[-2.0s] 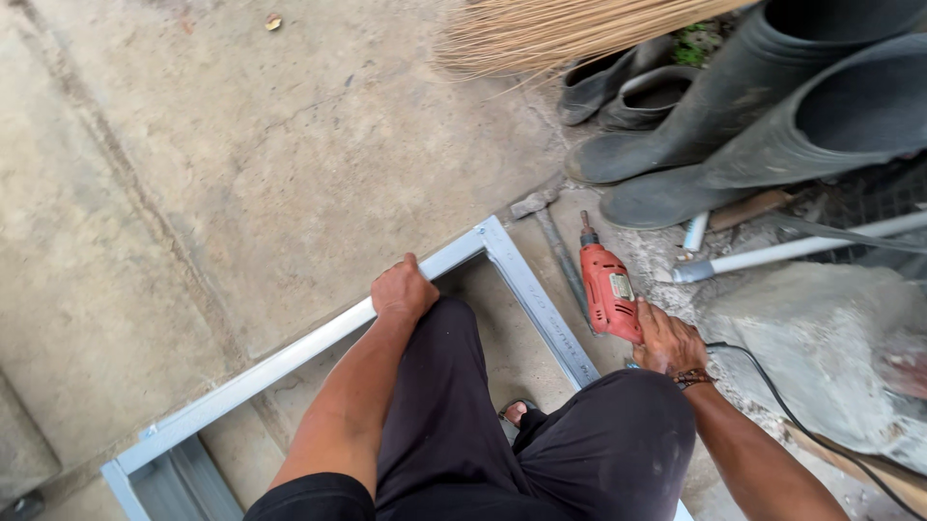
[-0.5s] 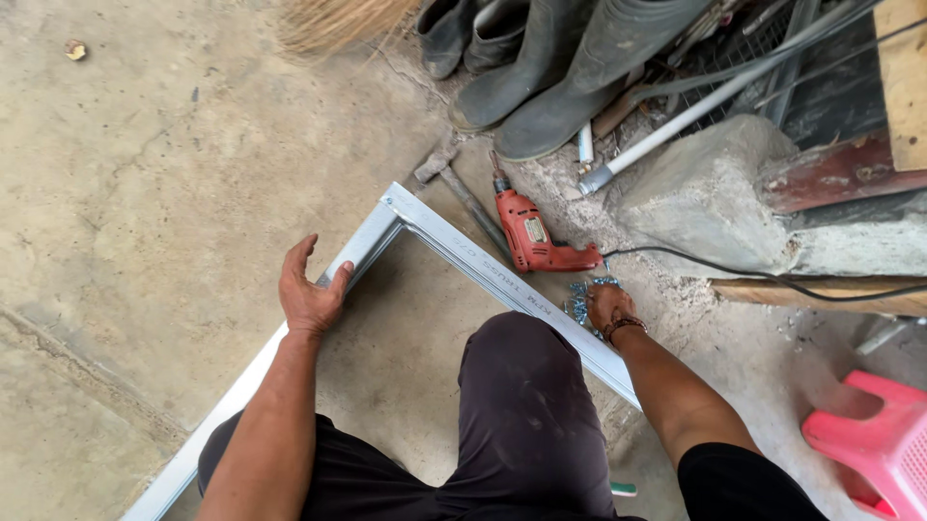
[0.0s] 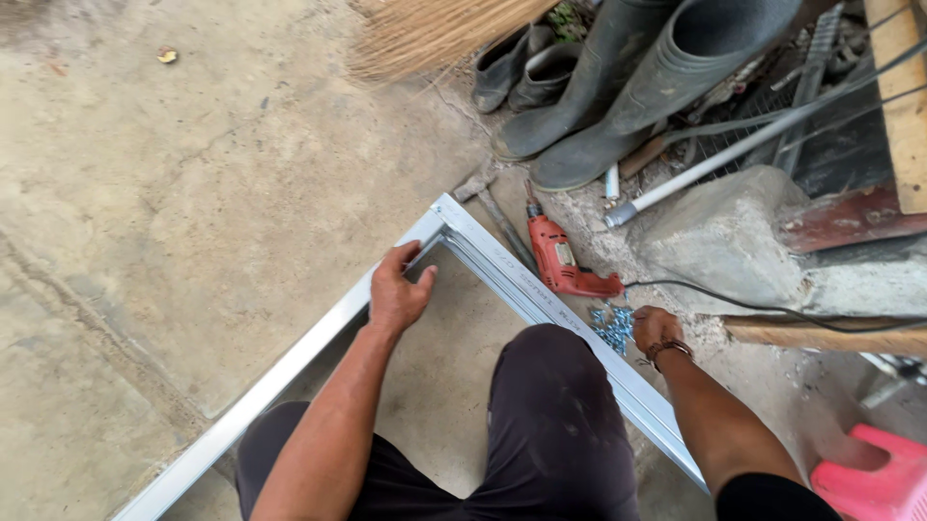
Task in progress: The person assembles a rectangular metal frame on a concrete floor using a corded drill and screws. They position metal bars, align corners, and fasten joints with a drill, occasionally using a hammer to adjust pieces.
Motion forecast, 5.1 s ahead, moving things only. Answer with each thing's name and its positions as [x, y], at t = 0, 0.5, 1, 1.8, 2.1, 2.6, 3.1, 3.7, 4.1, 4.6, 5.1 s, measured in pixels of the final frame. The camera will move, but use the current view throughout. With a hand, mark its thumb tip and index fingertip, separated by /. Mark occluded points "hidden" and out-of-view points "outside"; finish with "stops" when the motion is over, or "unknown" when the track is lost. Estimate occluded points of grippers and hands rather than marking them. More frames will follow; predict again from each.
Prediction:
red corded drill: [558, 259] [558, 259] [546, 249] [551, 254] [560, 241] [540, 238] [419, 293] [378, 295] [347, 327] [209, 409] [70, 433]
small metal screw: hidden [462, 245] hidden hidden hidden [339, 217] [260, 252] [214, 304] [186, 358] [102, 447] [46, 480]
left hand: [433, 269]/[418, 243] [468, 253]/[462, 239] [350, 229]/[347, 229] [403, 242]/[404, 240] [395, 248]/[395, 246] [327, 215]/[333, 213] [244, 253]/[257, 242] [198, 311]/[218, 298] [174, 366]/[192, 348] [93, 457]/[103, 424] [117, 445]/[100, 419]
right hand: [634, 314]/[629, 309] [462, 240]/[465, 236] [550, 287]/[546, 227] [562, 295]/[568, 242] [567, 282]/[584, 231] [586, 279]/[579, 242] [487, 302]/[460, 247] [452, 295]/[415, 243] [431, 311]/[403, 286] [337, 354]/[317, 339] [224, 353]/[213, 341]

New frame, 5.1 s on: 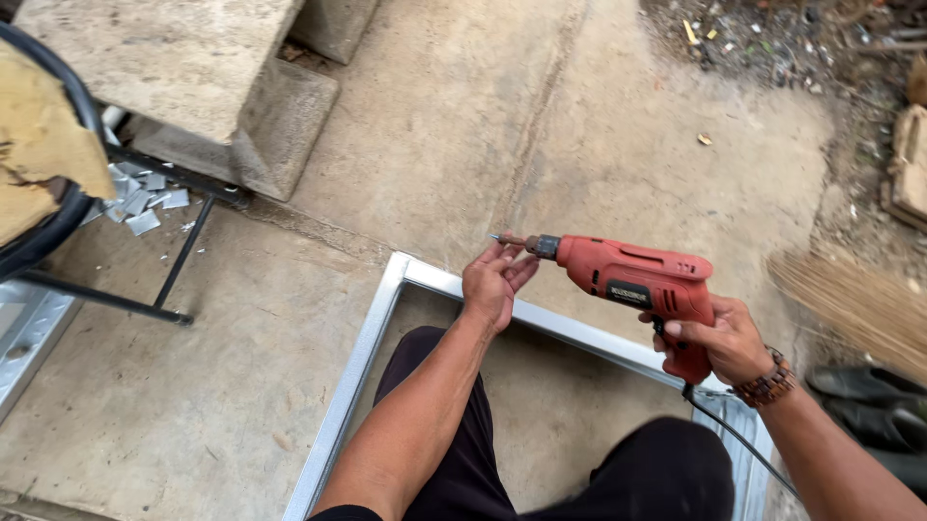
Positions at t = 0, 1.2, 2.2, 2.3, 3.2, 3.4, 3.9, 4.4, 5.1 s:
red corded drill: [637, 279] [642, 303] [630, 286] [628, 289] [609, 238] [575, 238] [557, 247] [547, 269] [538, 267]
rectangular metal frame: [529, 434] [459, 440] [462, 449] [459, 442] [462, 449] [470, 454] [477, 456] [472, 456] [459, 453]
small metal screw: [494, 236] [538, 266] [526, 254] [525, 256] [477, 230] [448, 242] [433, 258] [435, 260] [426, 271]
left hand: [508, 258]/[515, 237] [416, 295]/[365, 291] [447, 301]/[366, 296] [447, 302]/[362, 292] [466, 303]/[386, 288] [473, 309]/[392, 284] [477, 306]/[399, 285] [474, 318]/[393, 296] [479, 303]/[402, 286]
right hand: [674, 327]/[657, 307] [668, 326]/[654, 319] [657, 312]/[642, 305] [655, 314]/[639, 303] [643, 269]/[631, 261] [624, 267]/[613, 262] [601, 274]/[594, 269] [585, 297]/[577, 285] [580, 301]/[577, 279]

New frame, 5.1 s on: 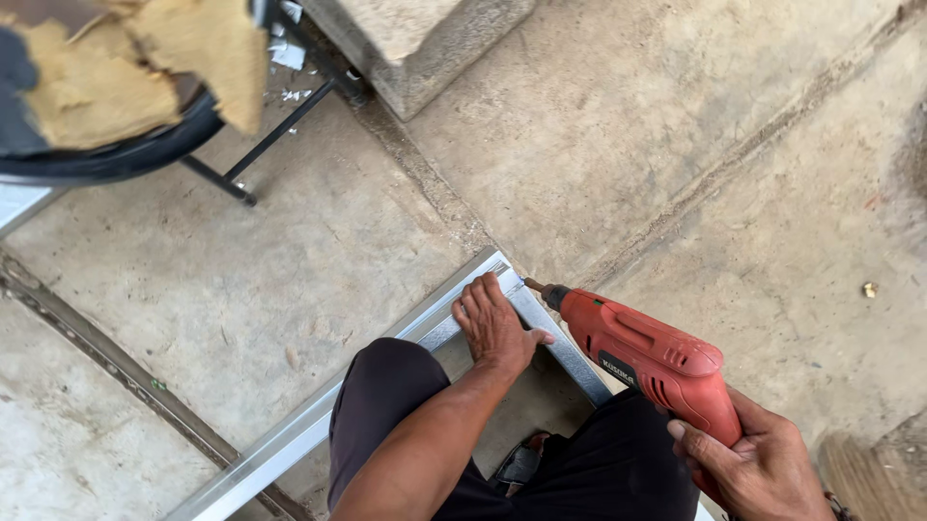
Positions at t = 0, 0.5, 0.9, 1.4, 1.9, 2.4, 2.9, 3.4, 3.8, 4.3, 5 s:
red corded drill: [646, 356] [652, 349] [639, 350] [640, 344] [639, 335] [617, 336] [622, 331] [617, 331] [611, 330] stops
rectangular metal frame: [449, 434] [442, 442] [449, 449] [447, 455] stops
right hand: [675, 430]/[680, 395] [689, 428]/[700, 403] [667, 418]/[684, 378] [667, 411]/[682, 376] [668, 400]/[685, 390] [651, 404]/[669, 399] [657, 396]/[675, 396] [644, 391]/[660, 386] [643, 393]/[657, 371] [634, 391]/[650, 368] [641, 388]/[658, 369]

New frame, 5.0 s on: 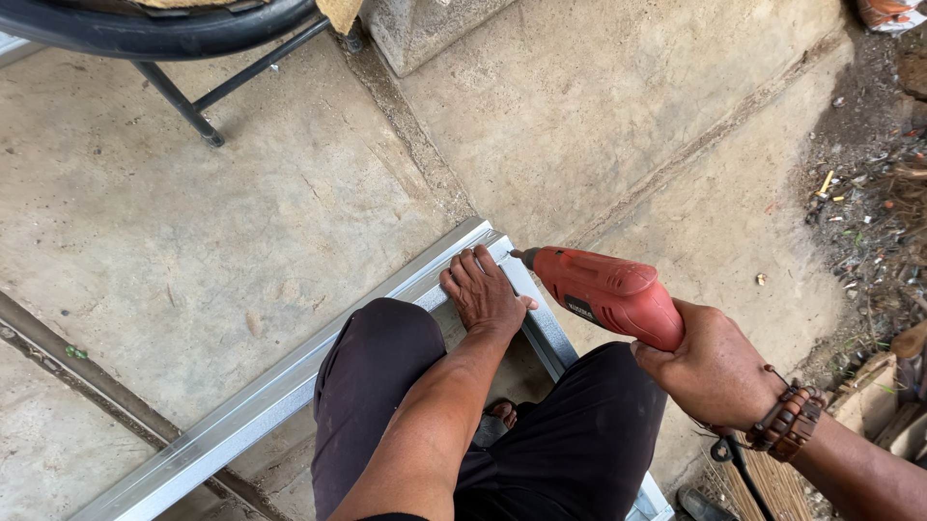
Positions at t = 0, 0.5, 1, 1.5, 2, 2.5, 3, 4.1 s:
red corded drill: [603, 292] [600, 295] [599, 293] [585, 295] [584, 287] [722, 365] [699, 500] outside
rectangular metal frame: [420, 427] [419, 430] [419, 427] [412, 427] [418, 413] [419, 405] [436, 443] [413, 401]
left hand: [534, 303]/[475, 246] [533, 302]/[473, 245] [533, 301]/[474, 244] [532, 302]/[473, 246] [533, 295]/[473, 242] [528, 293]/[466, 232] [459, 256]/[444, 209] [494, 274]/[483, 234]
right hand: [634, 347]/[643, 331] [634, 345]/[643, 335] [630, 346]/[640, 331] [617, 347]/[629, 326] [607, 340]/[626, 340] [737, 438]/[734, 418] outside outside

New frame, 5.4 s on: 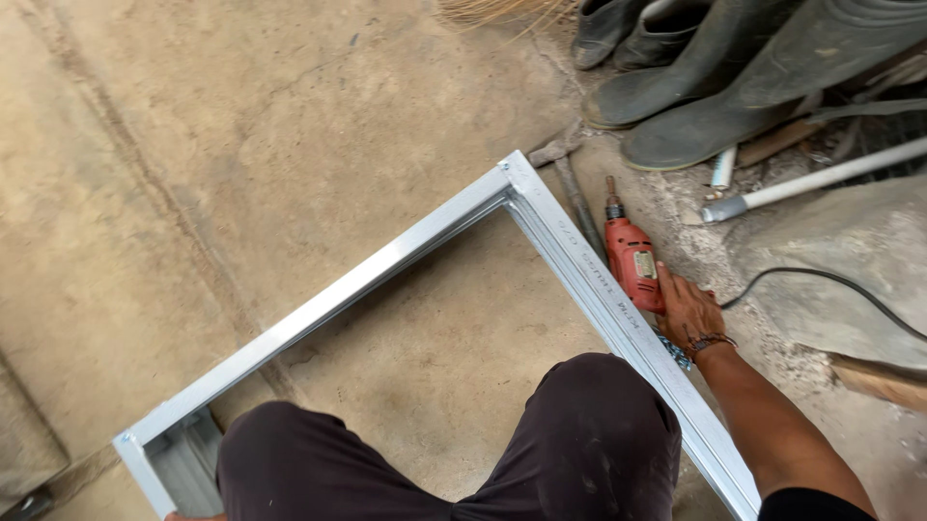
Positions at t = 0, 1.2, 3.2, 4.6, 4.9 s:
rectangular metal frame: [449, 398] [449, 398] [449, 398] outside outside
left hand: [243, 453]/[164, 487] outside outside outside outside
right hand: [655, 310]/[657, 250] outside outside outside outside

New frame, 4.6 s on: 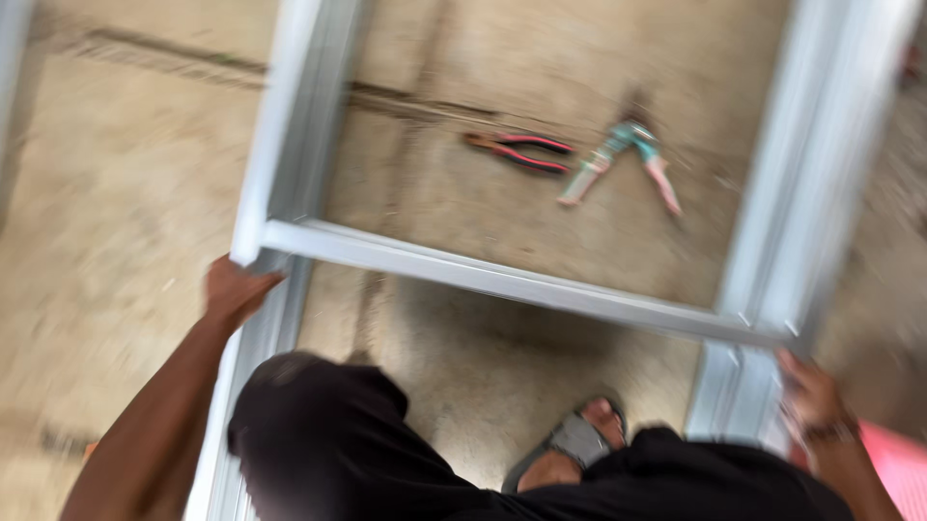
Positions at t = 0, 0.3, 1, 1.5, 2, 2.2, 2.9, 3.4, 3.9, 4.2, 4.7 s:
rectangular metal frame: [521, 285] [497, 285] [527, 288] [508, 284] [455, 274] [455, 274] [494, 278] [511, 273] [524, 267] [537, 259] [548, 258]
red and black pliers: [519, 149] [519, 149] [519, 149] [519, 149] [508, 135] [369, 138] [264, 201] [274, 210] [268, 211] [321, 141] [500, 165]
teal-handled tin snips: [627, 148] [627, 148] [627, 148] [616, 149] [585, 166] stops
left hand: [293, 269]/[256, 263] [275, 218]/[272, 234] [255, 219]/[274, 228] [358, 246]/[247, 246] [370, 243]/[269, 261] [367, 239]/[270, 256] [377, 235]/[287, 252] [380, 236]/[292, 253] [386, 234]/[299, 251] [388, 233]/[302, 247] [352, 288]/[291, 274]
right hand: [778, 347]/[784, 361] [852, 358]/[768, 341] [811, 351]/[773, 341] [591, 180]/[608, 132] [511, 178]/[530, 135] [398, 164]/[369, 111] [263, 171]/[245, 175] [281, 188]/[271, 190] [268, 183]/[232, 196] [349, 173]/[320, 125] [495, 200]/[512, 158]

